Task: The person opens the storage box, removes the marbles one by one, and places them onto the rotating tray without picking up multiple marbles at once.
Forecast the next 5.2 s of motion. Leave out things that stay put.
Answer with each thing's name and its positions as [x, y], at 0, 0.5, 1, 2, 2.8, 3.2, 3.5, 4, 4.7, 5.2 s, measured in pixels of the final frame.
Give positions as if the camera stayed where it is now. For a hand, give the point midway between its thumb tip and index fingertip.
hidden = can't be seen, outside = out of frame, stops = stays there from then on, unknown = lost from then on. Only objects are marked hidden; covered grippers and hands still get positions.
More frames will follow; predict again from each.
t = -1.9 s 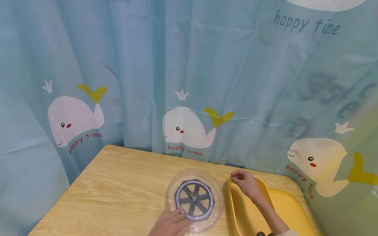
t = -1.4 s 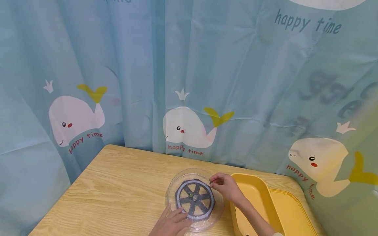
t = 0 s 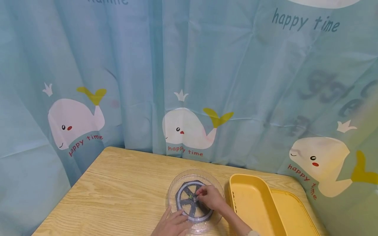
right hand: [197, 198] [196, 198] [196, 198] [209, 190] [239, 190] [238, 196] [236, 199] [237, 206] [237, 209] [237, 212]

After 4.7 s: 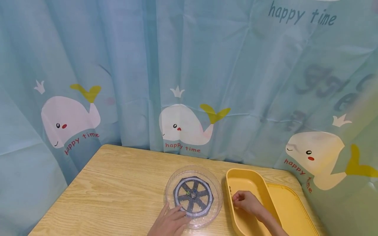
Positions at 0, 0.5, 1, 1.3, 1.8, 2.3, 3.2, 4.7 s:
small dark glass marble: hidden hidden [234, 203] [233, 198] [235, 186] [221, 187] [198, 189] [196, 190]
right hand: [234, 204] [234, 207] [234, 206] [235, 201] [236, 187] [221, 189] [198, 190] [196, 190]

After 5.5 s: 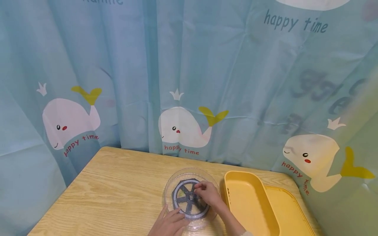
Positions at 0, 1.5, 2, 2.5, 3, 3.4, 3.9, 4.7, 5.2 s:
small dark green glass marble: hidden hidden hidden hidden hidden [233, 204] [233, 197] [215, 191] [205, 188]
right hand: [195, 191] [229, 196] [230, 202] [230, 207] [232, 207] [232, 206] [234, 200] [215, 193] [204, 189]

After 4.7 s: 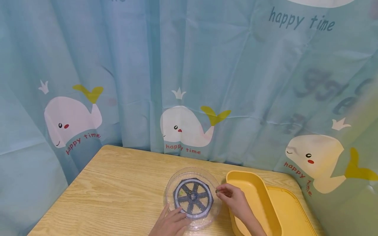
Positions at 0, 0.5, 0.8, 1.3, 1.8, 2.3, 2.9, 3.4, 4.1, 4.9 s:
small dark green glass marble: [217, 191] [207, 188] [202, 188] [199, 190] [197, 190] stops
right hand: [216, 193] [206, 189] [202, 189] [200, 191] [197, 191] [196, 192] [196, 191] [203, 185] [228, 185] [232, 197]

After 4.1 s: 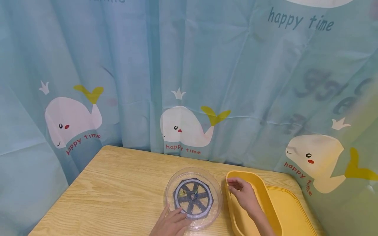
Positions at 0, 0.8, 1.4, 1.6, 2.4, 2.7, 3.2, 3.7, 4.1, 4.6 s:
small green glass marble: hidden hidden hidden hidden [232, 199] [231, 192] [226, 183] [211, 182] [206, 182] [201, 184]
right hand: [228, 185] [232, 197] [231, 199] [231, 199] [232, 201] [232, 195] [226, 186] [211, 184] [206, 185] [201, 186]

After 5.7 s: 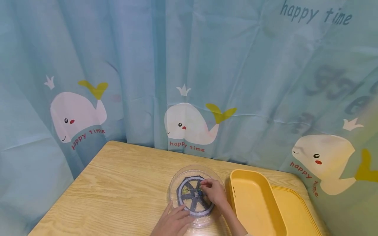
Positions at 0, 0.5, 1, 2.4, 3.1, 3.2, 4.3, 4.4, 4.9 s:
small dark glass marble: [234, 195] [234, 195] [234, 195] hidden hidden hidden [236, 194] [236, 194] [239, 186]
right hand: [200, 187] [200, 186] [202, 184] [233, 184] [235, 194] [235, 195] [236, 197] [236, 197] [238, 188]

